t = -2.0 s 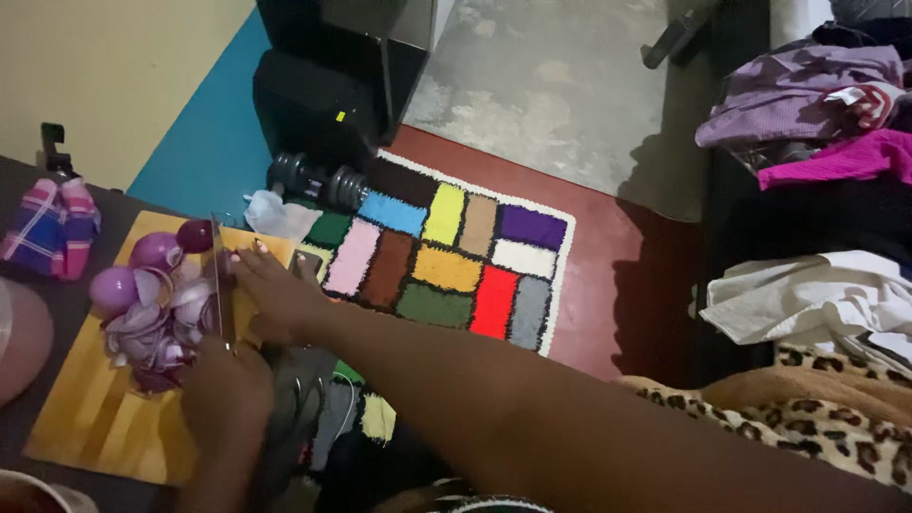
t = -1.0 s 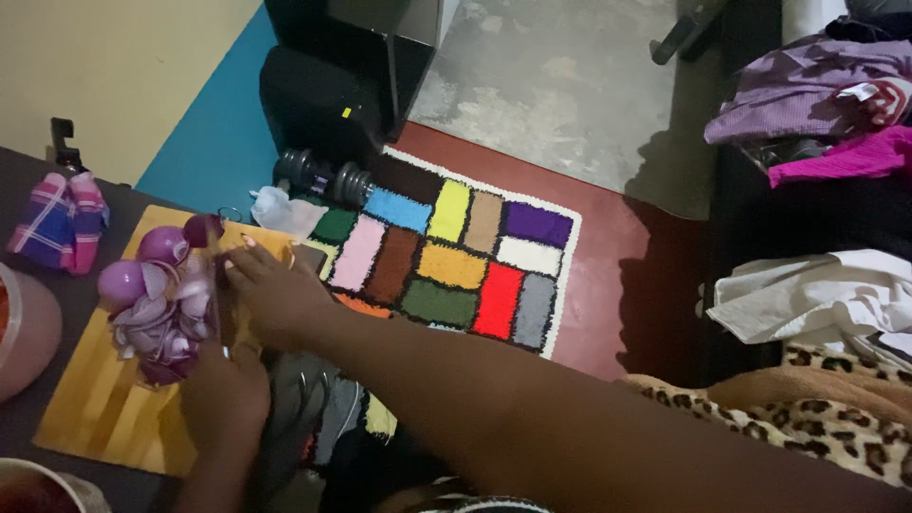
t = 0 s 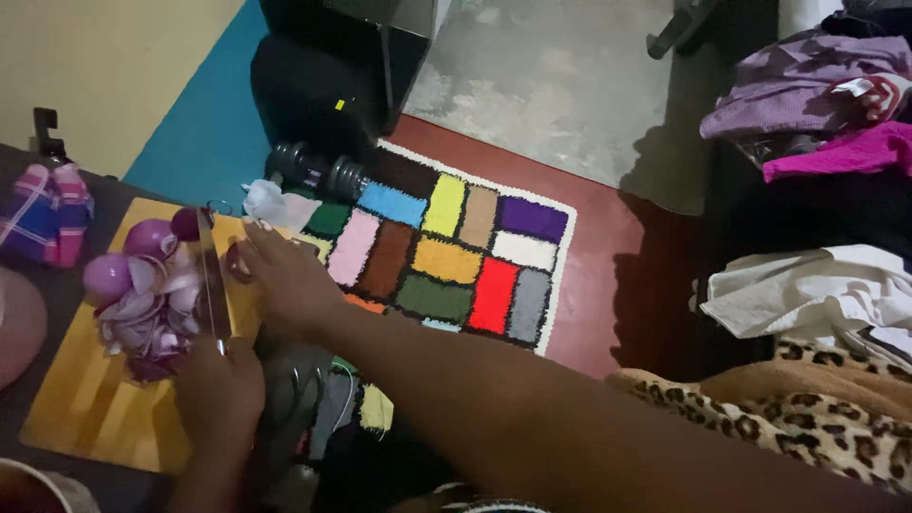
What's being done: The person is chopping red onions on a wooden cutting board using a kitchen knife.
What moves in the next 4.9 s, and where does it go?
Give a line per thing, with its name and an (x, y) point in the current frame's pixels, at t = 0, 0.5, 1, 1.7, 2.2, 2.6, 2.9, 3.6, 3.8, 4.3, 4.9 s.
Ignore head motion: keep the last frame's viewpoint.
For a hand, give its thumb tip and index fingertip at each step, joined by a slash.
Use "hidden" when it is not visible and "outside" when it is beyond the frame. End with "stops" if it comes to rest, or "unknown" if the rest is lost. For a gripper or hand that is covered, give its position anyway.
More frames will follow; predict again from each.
white-handled kitchen knife: (217, 302) (229, 300) (232, 303) (220, 303) (225, 303) (232, 311) (222, 302) (220, 312) (222, 313) (227, 320) (220, 306)
left hand: (235, 344)/(226, 355) (242, 338)/(230, 350) (250, 350)/(236, 360) (241, 347)/(230, 364) (239, 341)/(229, 362) (248, 353)/(232, 371) (233, 347)/(219, 361) (236, 355)/(226, 363) (220, 359)/(218, 372) (229, 369)/(221, 377) (238, 359)/(222, 353)
right hand: (255, 289)/(239, 244) (250, 332)/(229, 255) (251, 324)/(225, 251) (263, 344)/(228, 255) (255, 331)/(228, 255) (260, 310)/(234, 260) (261, 344)/(226, 251) (259, 344)/(222, 256) (254, 320)/(221, 256) (259, 302)/(233, 265) (263, 323)/(228, 263)

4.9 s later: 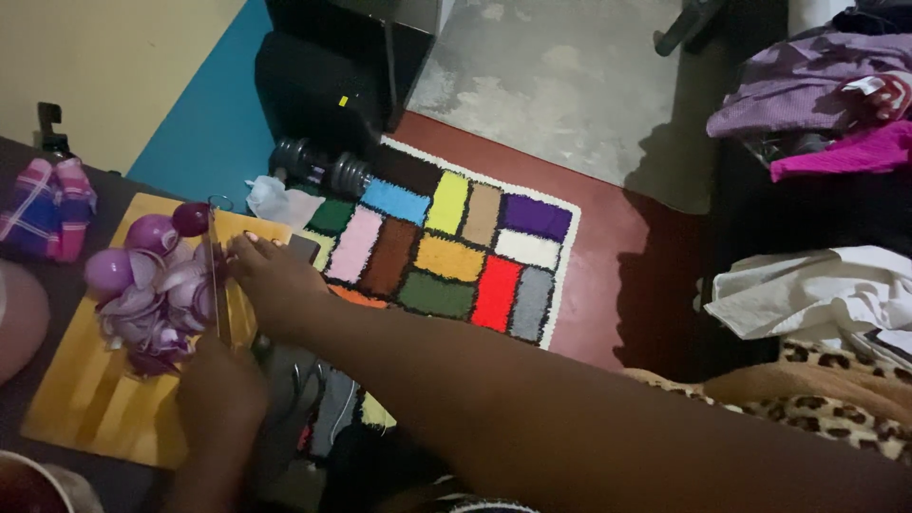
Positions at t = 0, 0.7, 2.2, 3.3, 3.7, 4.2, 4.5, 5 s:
white-handled kitchen knife: (221, 301) (226, 313) (237, 312) (222, 301) (230, 297) (224, 297) (233, 295) (235, 292)
left hand: (239, 353)/(223, 347) (241, 361)/(227, 379) (239, 358)/(235, 372) (241, 341)/(227, 350) (247, 340)/(230, 353) (245, 333)/(229, 348) (248, 339)/(224, 293) (252, 330)/(244, 345)
right hand: (264, 318)/(230, 258) (259, 291)/(232, 245) (246, 285)/(236, 251) (257, 322)/(242, 243) (252, 327)/(233, 247) (253, 318)/(234, 252) (260, 324)/(237, 249) (264, 310)/(244, 251)

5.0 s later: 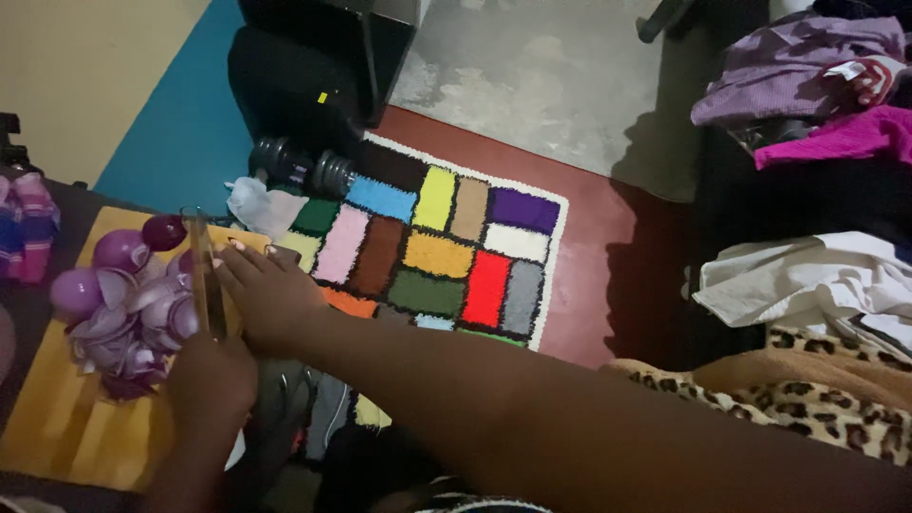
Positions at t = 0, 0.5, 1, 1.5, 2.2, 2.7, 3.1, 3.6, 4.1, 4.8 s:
white-handled kitchen knife: (212, 304) (217, 315) (216, 302) (221, 317) (218, 310) (220, 304) (217, 321) (199, 318) (212, 307) (216, 318)
left hand: (231, 342)/(224, 358) (235, 358)/(220, 375) (233, 350)/(222, 348) (232, 366)/(220, 376) (235, 357)/(219, 366) (236, 352)/(234, 367) (228, 369)/(212, 384) (225, 365)/(207, 363) (231, 351)/(204, 315) (241, 367)/(218, 379)
right hand: (244, 321)/(220, 260) (240, 330)/(218, 256) (236, 324)/(224, 262) (247, 343)/(219, 258) (239, 340)/(222, 261) (243, 342)/(221, 267) (233, 368)/(211, 265) (229, 339)/(206, 257) stops

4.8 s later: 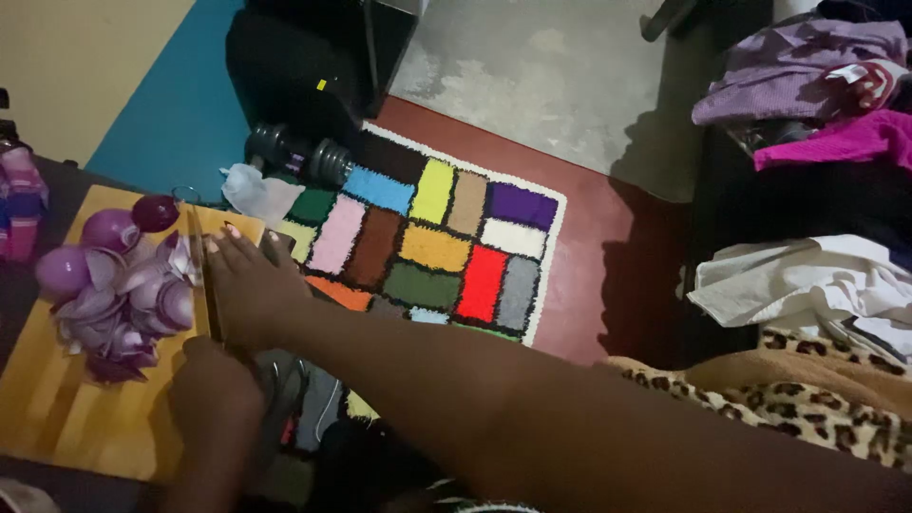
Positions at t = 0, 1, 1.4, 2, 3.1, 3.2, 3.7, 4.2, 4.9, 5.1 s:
white-handled kitchen knife: (209, 302) (203, 287) (214, 287) (196, 298) (218, 300) (207, 300) (200, 295) (157, 308) (197, 343) (185, 351)
pile of red onion slices: (121, 311) (121, 311) (121, 311) (121, 311) (121, 311) (121, 311) (121, 311) (100, 314) (147, 312) (144, 311)
left hand: (235, 353)/(212, 365) (233, 328)/(224, 339) (245, 346)/(234, 352) (224, 345)/(202, 344) (247, 355)/(224, 357) (242, 347)/(224, 366) (243, 339)/(236, 345) (201, 351)/(187, 363) (198, 344)/(208, 375) (186, 354)/(205, 380)
right hand: (225, 321)/(213, 244) (205, 298)/(217, 249) (225, 311)/(218, 248) (224, 323)/(209, 252) (225, 326)/(215, 261) (222, 316)/(205, 269) (210, 328)/(184, 253) (164, 292)/(157, 263) (153, 238)/(166, 243) (160, 241)/(162, 245)

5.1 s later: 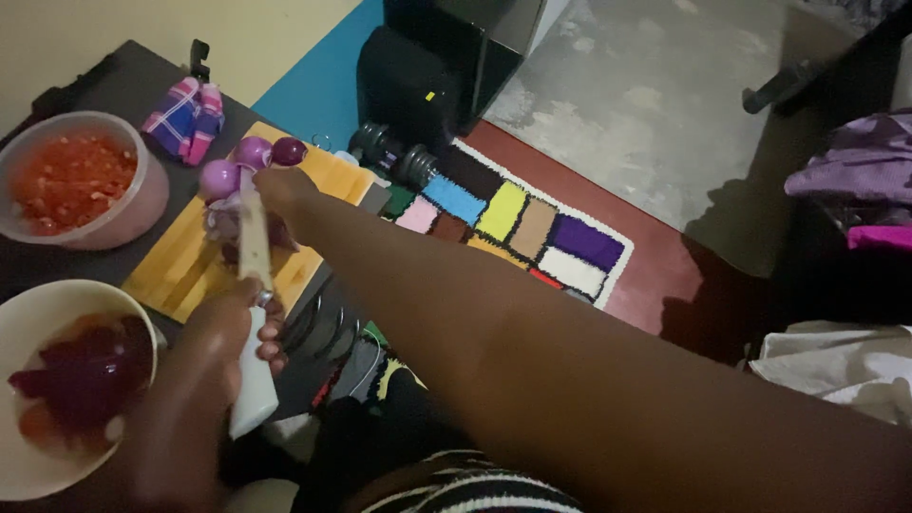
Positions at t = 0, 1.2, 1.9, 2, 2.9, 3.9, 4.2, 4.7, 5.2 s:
white-handled kitchen knife: (255, 275) (207, 256) (191, 238) (191, 243) (219, 243) (205, 261) (191, 256) (200, 255) (205, 259)
peeled red onion half: (218, 178) hidden (206, 146) (209, 142) (260, 191) (250, 181) (249, 185) (259, 186) (268, 182)
left hand: (255, 279)/(265, 303) (226, 275)/(215, 295) (215, 266)/(218, 268) (216, 263)/(223, 271) (211, 276)/(213, 280) (187, 299)/(183, 307) (187, 301)/(177, 305) (193, 302)/(187, 299) (195, 299)/(187, 303)
right hand: (257, 183)/(257, 189) (216, 209)/(211, 199) (212, 185)/(219, 165) (199, 176)/(234, 128) (253, 156)/(244, 197) (243, 146)/(238, 176) (246, 146)/(240, 184) (244, 157)/(237, 178) (254, 157)/(239, 170)

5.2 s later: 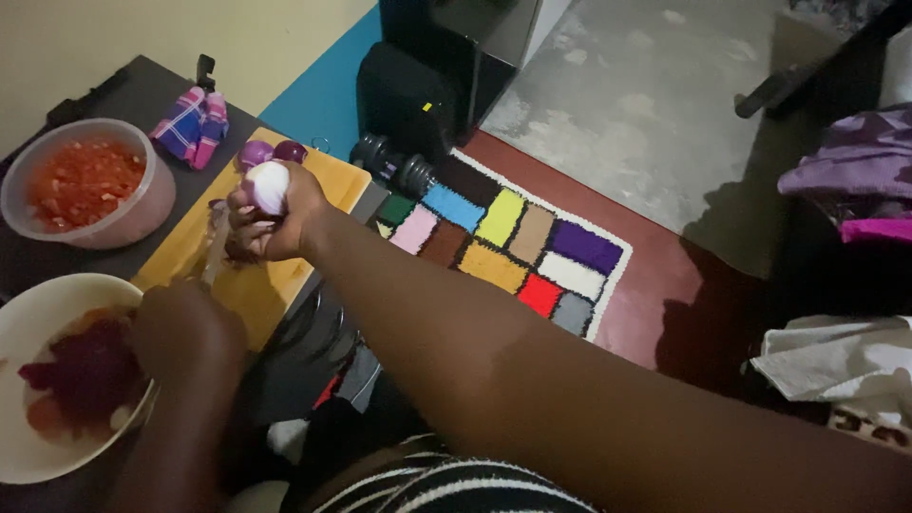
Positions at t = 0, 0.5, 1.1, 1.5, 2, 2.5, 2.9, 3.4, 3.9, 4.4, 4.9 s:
white-handled kitchen knife: (211, 268) (210, 268) (206, 276) (207, 272) (202, 267) (199, 282) (208, 257) (229, 252) (219, 260) (224, 263) (227, 278)
peeled red onion half: (266, 187) (269, 192) (270, 193) (270, 194) (279, 196) (284, 191) (279, 208) (283, 212) (273, 225) (281, 212) (298, 188)
left hand: (200, 307)/(192, 311) (202, 316)/(199, 307) (201, 325)/(188, 322) (199, 318)/(193, 306) (187, 312)/(189, 296) (185, 332)/(171, 338) (224, 281)/(193, 281) (221, 269)/(230, 290) (212, 273)/(212, 286) (214, 281)/(218, 289) (217, 301)/(221, 313)
right hand: (258, 169)/(243, 181) (273, 163)/(246, 187) (271, 165)/(242, 184) (263, 164)/(248, 200) (277, 159)/(260, 198) (281, 162)/(265, 188) (270, 180)/(266, 211) (265, 183)/(274, 218) (253, 193)/(264, 235) (267, 190)/(263, 212) (299, 165)/(283, 181)

